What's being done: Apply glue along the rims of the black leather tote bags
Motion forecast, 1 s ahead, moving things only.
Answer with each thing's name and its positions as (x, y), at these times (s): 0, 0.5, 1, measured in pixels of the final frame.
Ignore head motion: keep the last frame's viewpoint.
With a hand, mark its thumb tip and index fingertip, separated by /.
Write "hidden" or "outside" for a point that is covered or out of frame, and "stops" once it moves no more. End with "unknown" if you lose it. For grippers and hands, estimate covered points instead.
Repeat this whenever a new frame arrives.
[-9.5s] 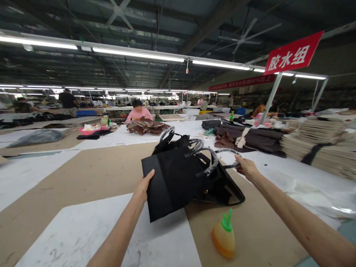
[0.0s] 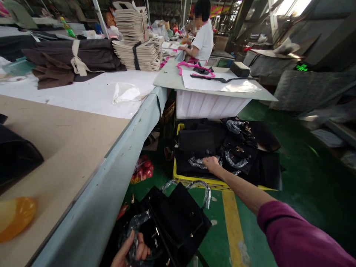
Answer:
bunch of black leather tote bags: hidden (160, 228) (154, 239)

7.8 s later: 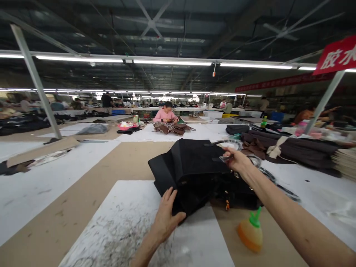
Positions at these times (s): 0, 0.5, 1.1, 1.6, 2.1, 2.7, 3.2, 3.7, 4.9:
single black leather tote bag: (197, 178) (155, 197) (101, 250) (26, 261) (99, 234) (106, 241) (87, 241) (108, 247) (108, 239)
left hand: (182, 214)/(176, 192) (147, 180)/(159, 179) (63, 221)/(73, 199) unknown
right hand: (226, 144)/(224, 147) (142, 184)/(141, 183) outside (89, 202)/(86, 206) (152, 157)/(147, 158) (162, 171)/(156, 171) unknown

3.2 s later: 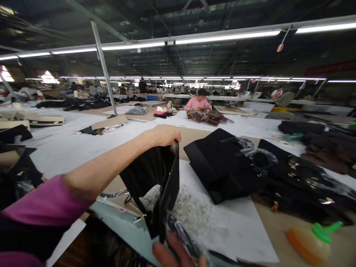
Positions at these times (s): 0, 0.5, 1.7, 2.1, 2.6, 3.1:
single black leather tote bag: (155, 185) (167, 195) (168, 189) (172, 187) (176, 194) (181, 196)
left hand: (172, 144)/(176, 148) (175, 167)/(178, 143) (113, 188)/(127, 183) (126, 164)/(138, 159) (167, 177)/(160, 157) (177, 172)/(170, 149)

